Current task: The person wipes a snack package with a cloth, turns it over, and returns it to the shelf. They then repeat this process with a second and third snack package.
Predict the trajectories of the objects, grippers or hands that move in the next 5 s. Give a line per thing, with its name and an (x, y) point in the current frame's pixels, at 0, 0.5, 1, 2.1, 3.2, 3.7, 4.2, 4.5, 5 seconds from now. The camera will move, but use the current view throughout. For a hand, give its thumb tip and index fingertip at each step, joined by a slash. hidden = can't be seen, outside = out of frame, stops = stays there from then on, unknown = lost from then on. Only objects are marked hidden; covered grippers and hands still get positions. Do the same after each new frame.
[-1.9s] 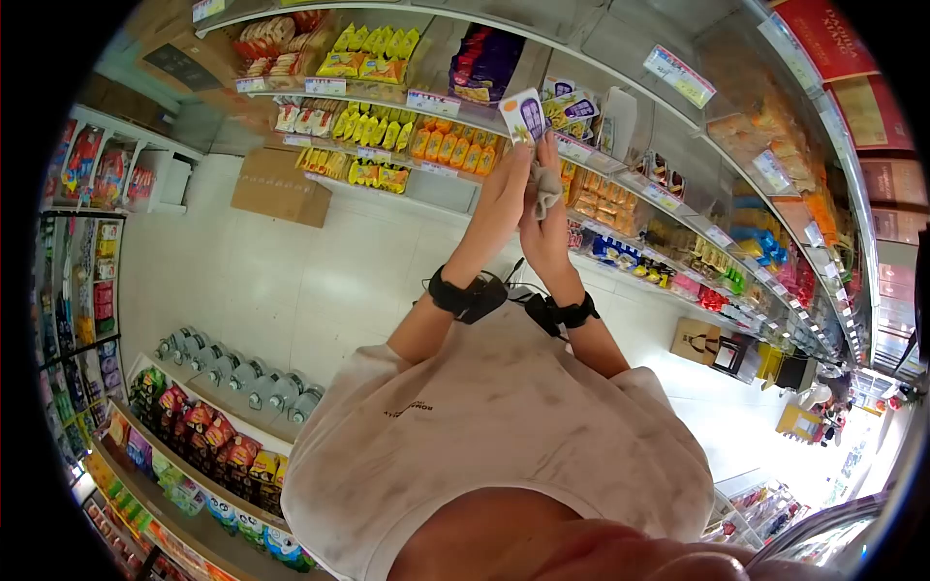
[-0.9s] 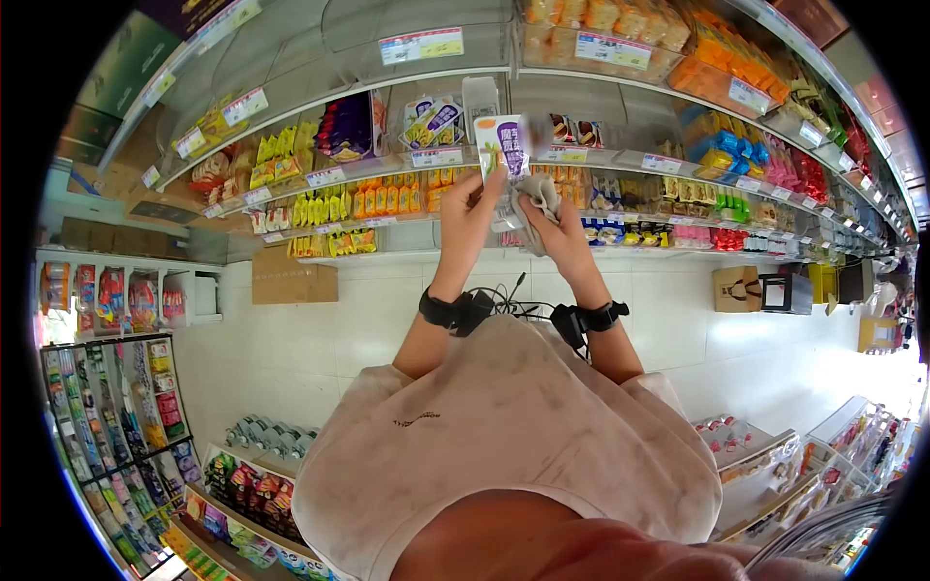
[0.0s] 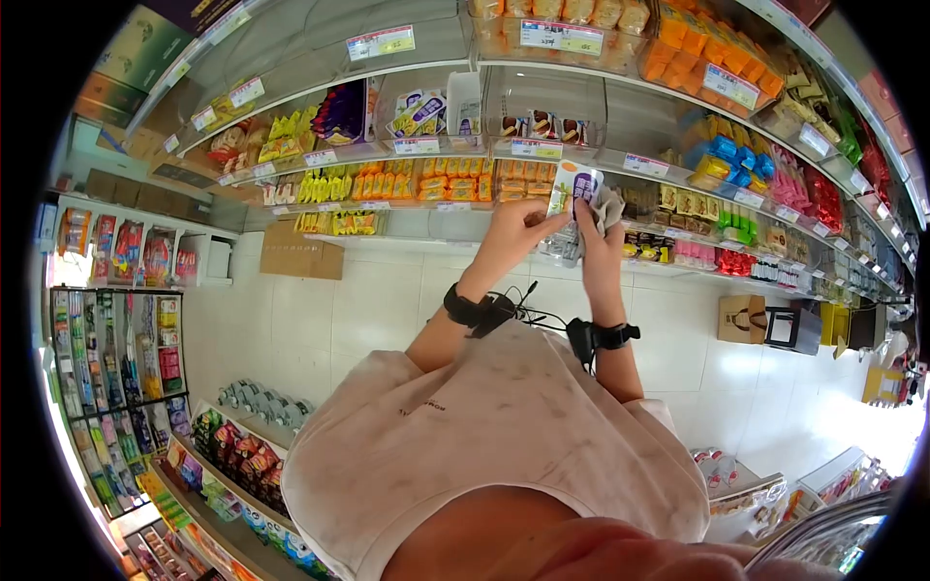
gray cloth: (606, 211) (538, 220) (458, 206) (364, 155) (438, 107) (488, 101) (519, 104) (458, 114) (409, 133)
white and purple snack packet: (571, 203) (521, 187) (428, 178) (384, 171) (433, 111) (416, 109) stops
white and purple snack packet: hidden hidden hidden hidden hidden hidden (451, 92) (416, 123) (362, 134)
left hand: (563, 221)/(539, 232) (518, 193)/(532, 210) (401, 182)/(410, 195) (357, 163)/(365, 171) (423, 98)/(428, 85) (481, 135)/(482, 109) (456, 87)/(461, 77) (420, 110)/(422, 101) (345, 134)/(326, 120)
right hand: (595, 202)/(594, 198) (527, 226)/(529, 197) (429, 216)/(437, 210) (367, 165)/(361, 139) (425, 112)/(433, 119) (488, 86)/(489, 93) (508, 89)/(503, 97) (446, 114)/(448, 109) (388, 135)/(394, 130)

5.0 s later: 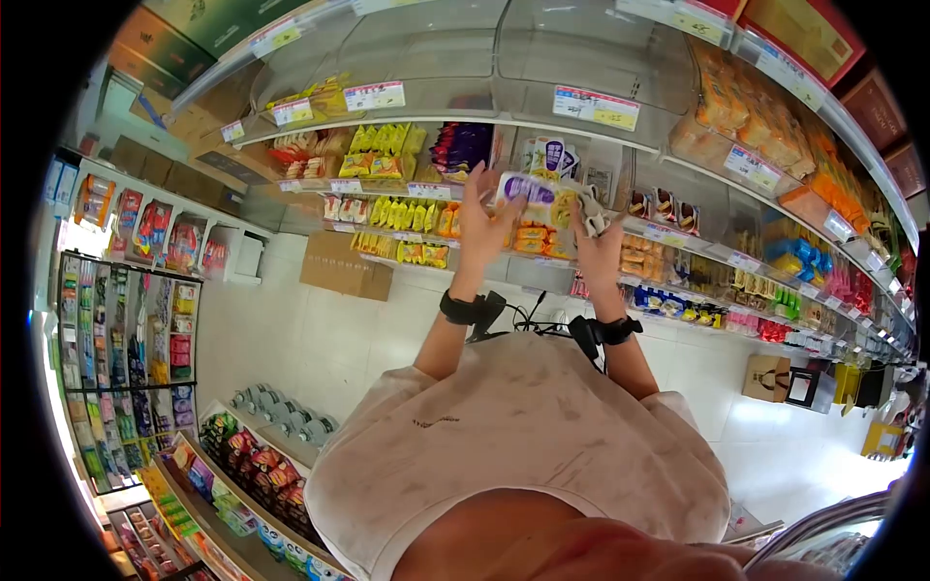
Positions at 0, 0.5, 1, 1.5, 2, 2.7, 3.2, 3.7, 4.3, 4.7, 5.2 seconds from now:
gray cloth: (593, 215) (461, 288) (472, 303) (649, 313) (745, 327) (747, 341) (682, 322) (602, 252) (532, 229) (517, 256) (571, 200)
white and purple snack packet: (536, 199) (487, 225) (481, 232) (603, 261) (697, 311) (703, 314) (648, 268) (567, 253) (501, 244) (513, 212) (559, 165)
left hand: (517, 194)/(488, 167) (438, 221)/(470, 211) (441, 233)/(465, 212) (594, 254)/(609, 240) (722, 328)/(716, 310) (721, 328)/(706, 331) (689, 310)/(681, 300) (555, 257)/(560, 255) (466, 239)/(485, 244) (486, 205)/(501, 209) (554, 156)/(554, 166)
right hand: (571, 212)/(572, 204) (450, 295)/(448, 247) (459, 301)/(449, 264) (635, 306)/(652, 267) (766, 308)/(743, 292) (738, 330)/(734, 320) (666, 314)/(680, 281) (595, 234)/(583, 232) (519, 219)/(534, 196) (512, 254)/(509, 216) (576, 217)/(579, 180)

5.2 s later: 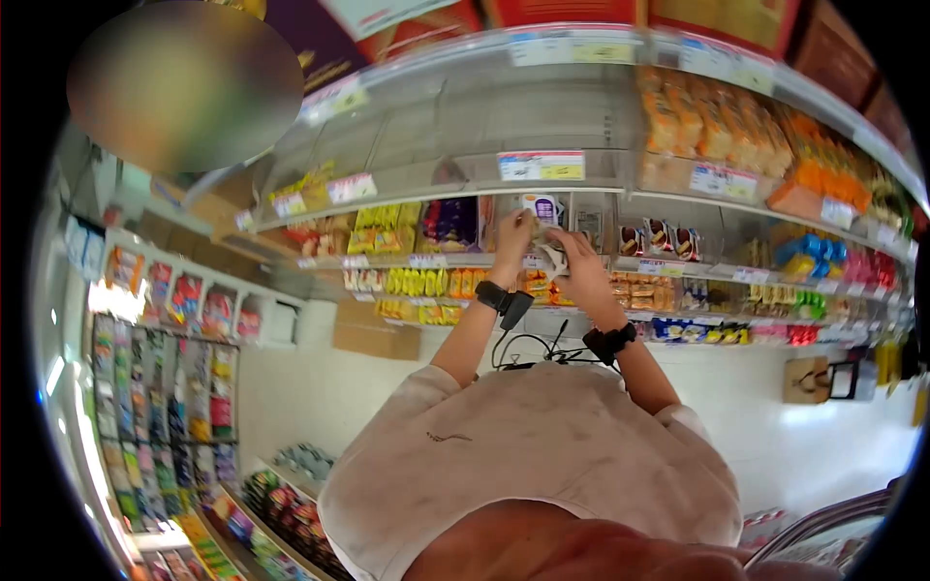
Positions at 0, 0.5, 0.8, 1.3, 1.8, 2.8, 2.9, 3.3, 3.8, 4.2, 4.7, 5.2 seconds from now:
gray cloth: (548, 256) (548, 255) (626, 247) (658, 271) (661, 263) (526, 263) (548, 279) (520, 328) (688, 281) (717, 321) (711, 338) (681, 325)
white and purple snack packet: hidden hidden hidden hidden (589, 216) (476, 313) (475, 317) (493, 291) (668, 354) (706, 362) (712, 358) (682, 332)
left hand: (531, 212)/(534, 222) (540, 214)/(534, 189) (606, 231)/(608, 217) (602, 242)/(602, 221) (603, 214)/(594, 202) (462, 315)/(474, 303) (456, 318)/(462, 302) (449, 294)/(492, 281) (683, 372)/(681, 331) (708, 363)/(703, 356) (711, 361)/(703, 353) (685, 354)/(675, 344)
right hand: (556, 271)/(552, 235) (571, 267)/(562, 240) (623, 254)/(624, 238) (649, 274)/(652, 260) (646, 264)/(644, 257) (512, 274)/(512, 271) (501, 301)/(505, 291) (485, 355)/(476, 320) (685, 315)/(675, 298) (733, 354)/(727, 341) (729, 364)/(725, 352) (690, 352)/(700, 334)

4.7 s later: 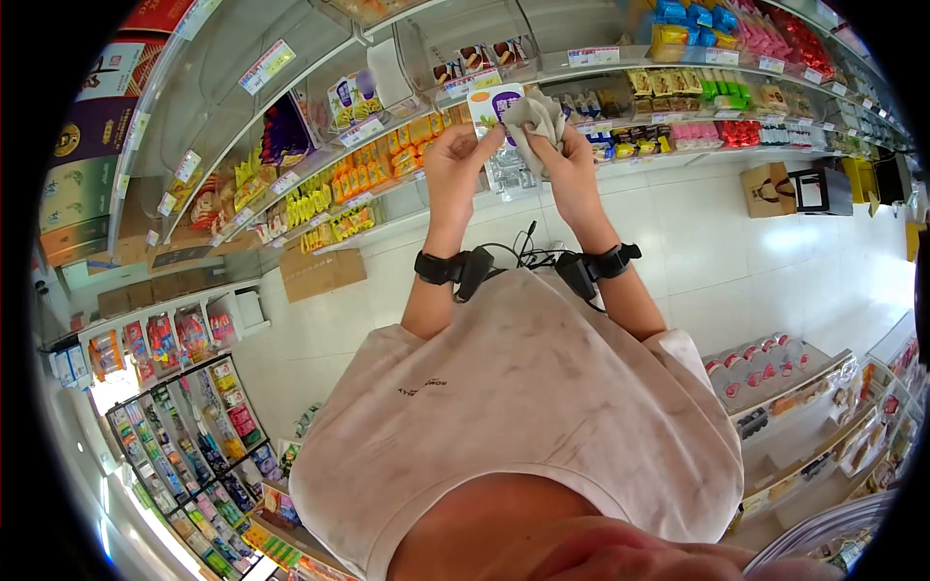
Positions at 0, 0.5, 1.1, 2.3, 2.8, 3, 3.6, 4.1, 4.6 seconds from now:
gray cloth: (536, 123) (492, 122) (392, 193) (501, 61) (471, 62) stops
white and purple snack packet: (368, 93) (368, 93) (368, 93) (368, 93) (368, 93) (368, 93) (368, 93) (368, 93) (349, 94)
white and purple snack packet: (503, 134) (441, 120) (299, 188) (336, 141) (323, 158) (296, 168) (260, 217) (261, 197) (279, 183)
left hand: (498, 136)/(490, 133) (446, 138)/(452, 136) (300, 194)/(319, 203) (340, 138)/(351, 137) (325, 150)/(340, 149) (299, 162)/(313, 159) (260, 213)/(272, 209) (260, 196)/(264, 183) (276, 177)/(281, 167)
right hand: (531, 133)/(525, 123) (474, 138)/(478, 115) (346, 205)/(357, 206) (489, 64)/(499, 54) (426, 71)/(424, 60) (309, 142)/(300, 127) (170, 319)/(166, 313) (303, 141)/(304, 129) (339, 115)/(333, 96)

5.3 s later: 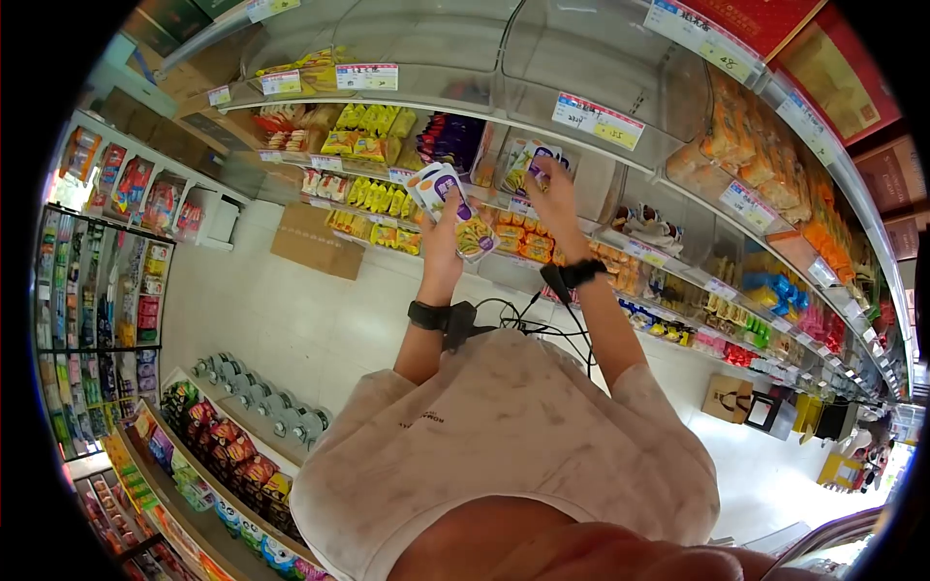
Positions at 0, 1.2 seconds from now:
white and purple snack packet: (542, 170) (593, 198)
white and purple snack packet: (455, 212) (496, 232)
white and purple snack packet: (440, 206) (493, 227)
left hand: (454, 191)/(459, 189) (508, 216)/(513, 220)
right hand: (521, 178)/(536, 158) (609, 204)/(584, 186)

